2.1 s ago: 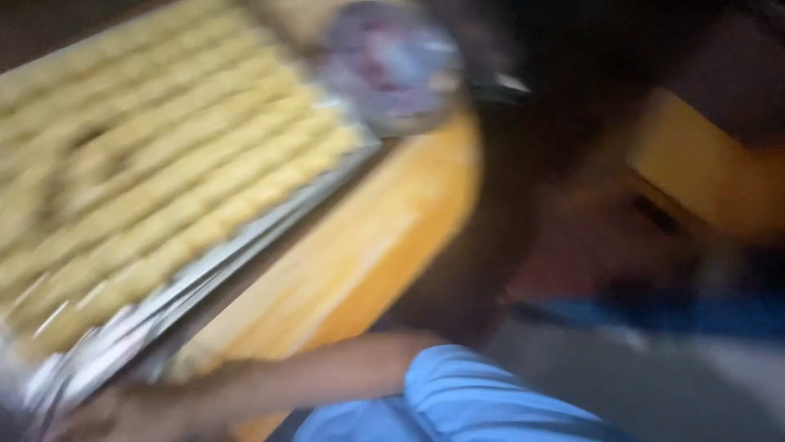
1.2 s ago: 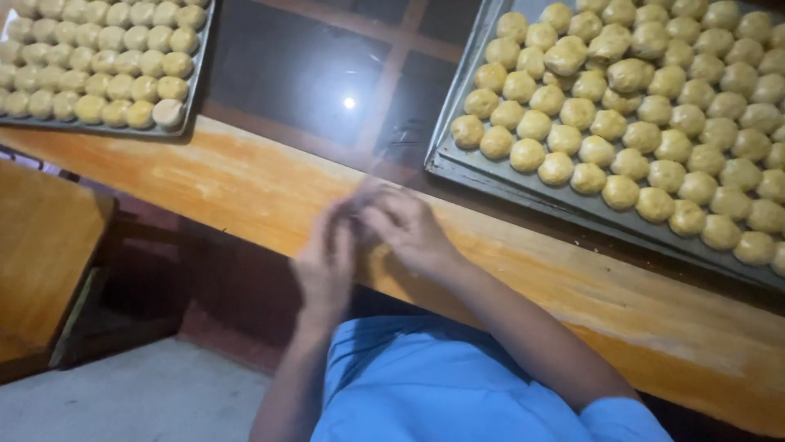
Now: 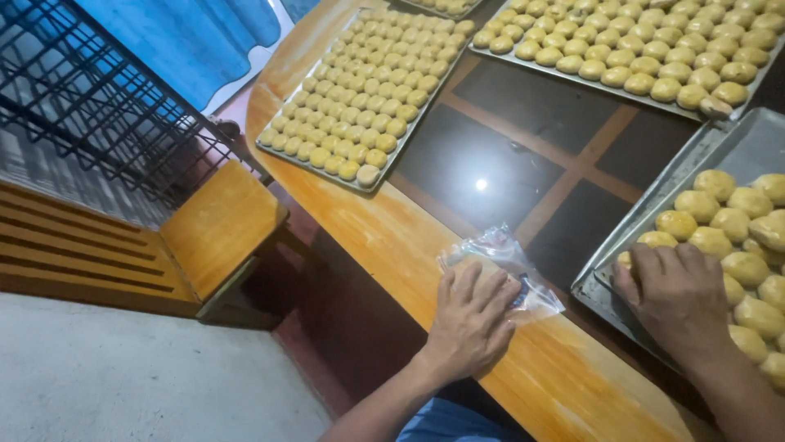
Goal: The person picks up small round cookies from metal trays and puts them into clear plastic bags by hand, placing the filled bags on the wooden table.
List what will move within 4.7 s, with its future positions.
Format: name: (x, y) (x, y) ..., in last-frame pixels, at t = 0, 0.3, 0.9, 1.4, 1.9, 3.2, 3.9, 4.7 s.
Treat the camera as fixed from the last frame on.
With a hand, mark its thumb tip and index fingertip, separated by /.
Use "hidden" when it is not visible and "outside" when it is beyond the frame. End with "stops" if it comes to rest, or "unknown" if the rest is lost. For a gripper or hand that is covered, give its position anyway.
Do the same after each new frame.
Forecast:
clear printed plastic bag: (500, 273) (499, 263) (500, 261) (501, 270) (506, 272) (490, 268) (481, 272) (479, 263)
bunch of round yellow cookies: (643, 253) (617, 278) (544, 307) (650, 307) (565, 328) (547, 325) (508, 286) (482, 243)
left hand: (515, 327)/(517, 285) (514, 315)/(521, 278) (529, 317)/(537, 279) (535, 321)/(544, 289) (532, 321)/(545, 298) (526, 308)/(532, 295) (499, 320)/(497, 280) (447, 284)/(461, 258)
right hand: (615, 272)/(634, 256) (600, 301)/(614, 271) (531, 327)/(546, 305) (644, 322)/(664, 294) (558, 338)/(585, 330) (531, 344)/(555, 330) (506, 309)/(523, 298) (511, 293)/(507, 264)

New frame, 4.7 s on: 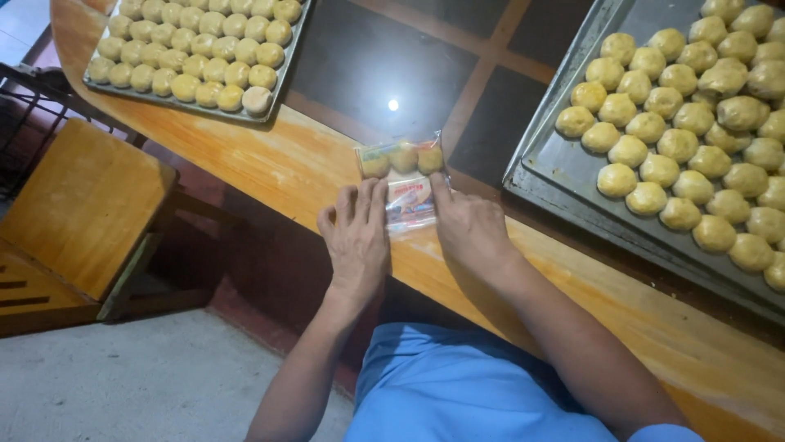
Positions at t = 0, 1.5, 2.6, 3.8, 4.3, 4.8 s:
clear printed plastic bag: (404, 182) (424, 177) (424, 178) (407, 180) (399, 172) (412, 117)
bunch of round yellow cookies: (402, 158) (411, 165) (408, 169) (399, 165) (394, 151) (409, 97)
bunch of round yellow cookies: hidden (523, 178) (607, 179) (446, 201) (403, 179) (414, 122)
left hand: (374, 213)/(384, 181) (462, 214)/(461, 180) (476, 214)/(474, 185) (441, 221)/(444, 203) (397, 207)/(405, 201) (408, 156)/(413, 153)
right hand: (442, 206)/(433, 177) (517, 191)/(533, 167) (592, 191)/(624, 168) (442, 214)/(460, 200) (438, 200)/(437, 194) (455, 173)/(443, 139)

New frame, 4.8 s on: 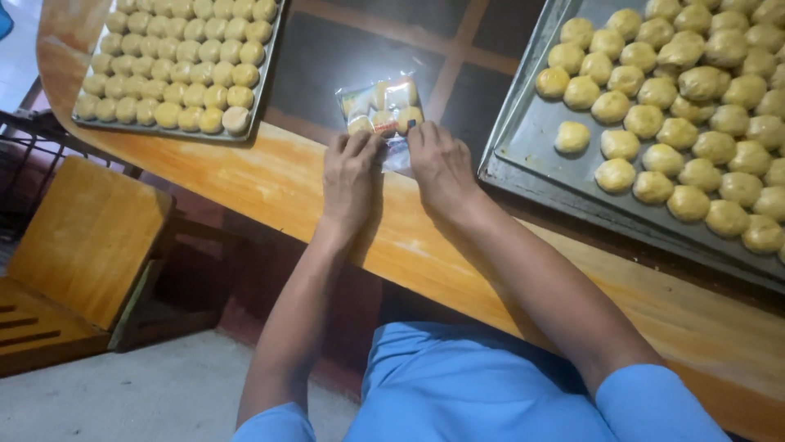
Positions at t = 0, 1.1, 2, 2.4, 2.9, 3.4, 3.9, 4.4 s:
clear printed plastic bag: hidden (779, 176) (544, 279) (519, 260) (469, 275) (401, 211) (384, 220) (421, 182)
bunch of round yellow cookies: (572, 138) (572, 138) (572, 138) (572, 138) (572, 138) (595, 148) (631, 99) (609, 125)
left hand: (381, 154)/(384, 150) (282, 234)/(286, 221) (515, 252)/(503, 246) (517, 260)/(493, 270) (473, 252)/(489, 239) (413, 240)/(405, 226) (346, 192)/(337, 187) (421, 178)/(416, 151)
right hand: (431, 167)/(414, 135) (759, 191)/(766, 197) (608, 222)/(597, 220) (515, 247)/(523, 239) (485, 277)/(491, 280) (582, 180)/(593, 140) (571, 164)/(592, 137) (575, 156)/(594, 131)

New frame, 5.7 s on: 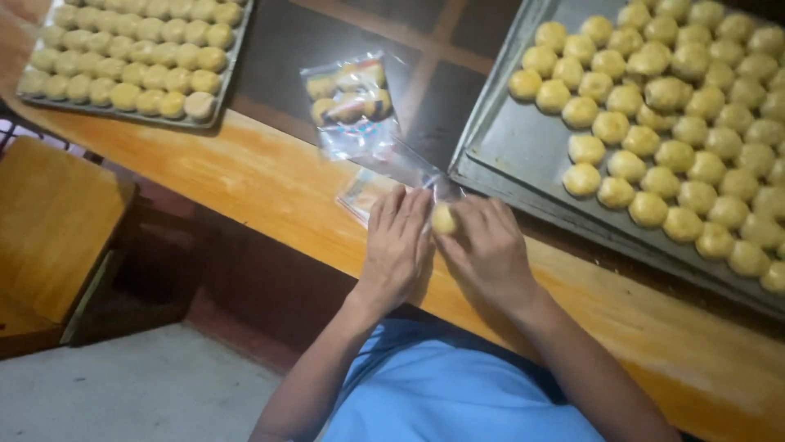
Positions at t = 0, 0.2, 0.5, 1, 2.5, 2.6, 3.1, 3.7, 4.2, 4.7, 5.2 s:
clear printed plastic bag: (390, 192) (391, 189) (400, 191) (394, 192) (357, 196) (355, 196) (361, 199) (355, 202) (360, 198) (377, 192) (379, 195)
bunch of round yellow cookies: (445, 219) (450, 209) (490, 185) (552, 148) (393, 203) (390, 202) (366, 193) (355, 180) (362, 177) (385, 173) (386, 176)
left hand: (432, 227)/(430, 191) (431, 224)/(427, 189) (437, 227)/(436, 187) (419, 224)/(415, 180) (380, 230)/(387, 203) (379, 227)/(384, 204) (349, 227)/(350, 217) (344, 248)/(338, 214) (349, 229)/(351, 176) (360, 196)/(370, 158) (355, 193)/(370, 168)
right hand: (434, 232)/(453, 206) (441, 226)/(458, 203) (481, 209)/(487, 203) (535, 152)/(571, 137) (400, 221)/(408, 212) (399, 215)/(405, 216) (407, 215)/(403, 217) (404, 221)/(387, 197) (403, 227)/(382, 187) (414, 225)/(399, 182) (410, 224)/(396, 189)

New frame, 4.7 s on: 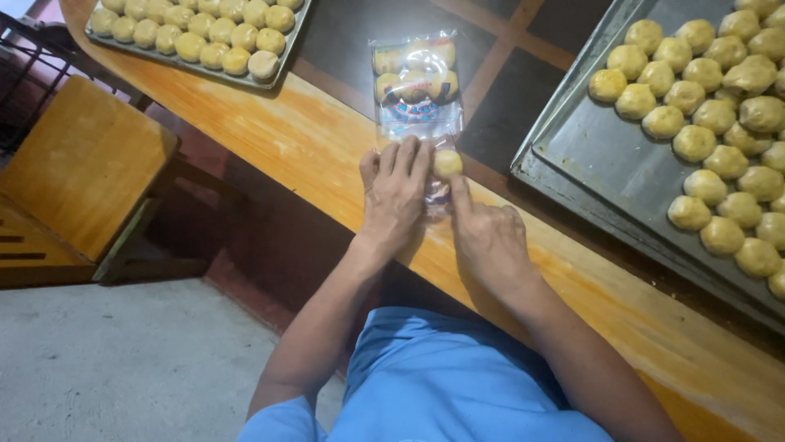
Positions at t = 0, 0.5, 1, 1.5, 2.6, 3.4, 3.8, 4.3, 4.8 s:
clear printed plastic bag: (432, 182) (434, 185) (434, 176) (435, 178) (415, 179) (442, 176) (448, 170) (457, 180) (454, 178)
bunch of round yellow cookies: (442, 163) (444, 166) (442, 164) (441, 161) (412, 151) (446, 158) (453, 153) (452, 163) (451, 165)
bunch of round yellow cookies: hidden hidden hidden hidden (770, 95) (770, 95) (770, 95) (766, 90) (625, 150)
left hand: (412, 183)/(432, 146) (409, 179)/(432, 156) (423, 173)/(428, 156) (429, 190)/(423, 159) (396, 217)/(391, 166) (448, 163)/(445, 165) (449, 187)/(456, 164) (458, 228)/(471, 200) (469, 225)/(473, 190)
right hand: (463, 220)/(456, 174) (461, 219)/(452, 181) (445, 191)/(442, 151) (449, 191)/(456, 171) (461, 211)/(446, 154) (453, 224)/(447, 186) (478, 217)/(475, 175) (722, 88)/(747, 70) (622, 161)/(651, 147)

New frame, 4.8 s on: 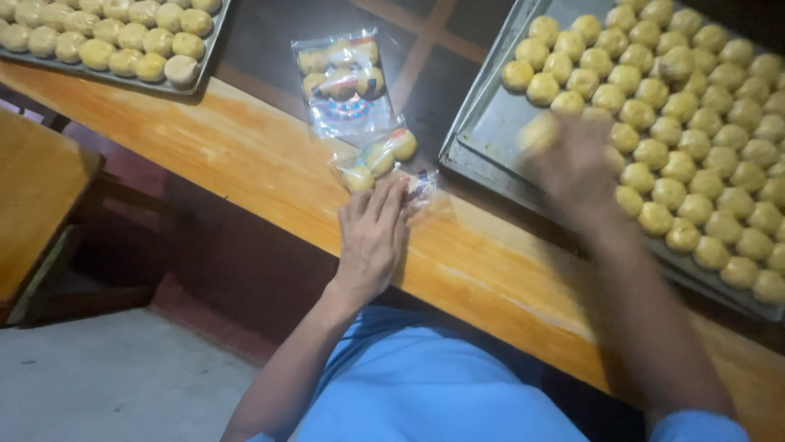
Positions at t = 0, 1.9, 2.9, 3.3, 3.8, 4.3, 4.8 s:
clear printed plastic bag: (385, 172) (395, 158) (363, 174) (355, 175) (356, 170) (375, 167) (370, 153)
bunch of round yellow cookies: (380, 160) (383, 144) (354, 158) (344, 161) (348, 149) (372, 141) (372, 142)
bunch of round yellow cookies: (540, 135) hidden (415, 200) (405, 197) (389, 184) (383, 172) (364, 174)
left hand: (404, 217)/(405, 183) (434, 190)/(427, 172) (409, 216)/(407, 185) (400, 216)/(396, 184) (380, 222)/(378, 176) (358, 196)/(362, 165) (354, 193)/(366, 164)
right hand: (538, 145)/(561, 131) (611, 129)/(617, 137) (407, 216)/(423, 182) (404, 217)/(418, 193) (390, 198)/(405, 199) (397, 209)/(398, 209) (361, 191)/(363, 176)

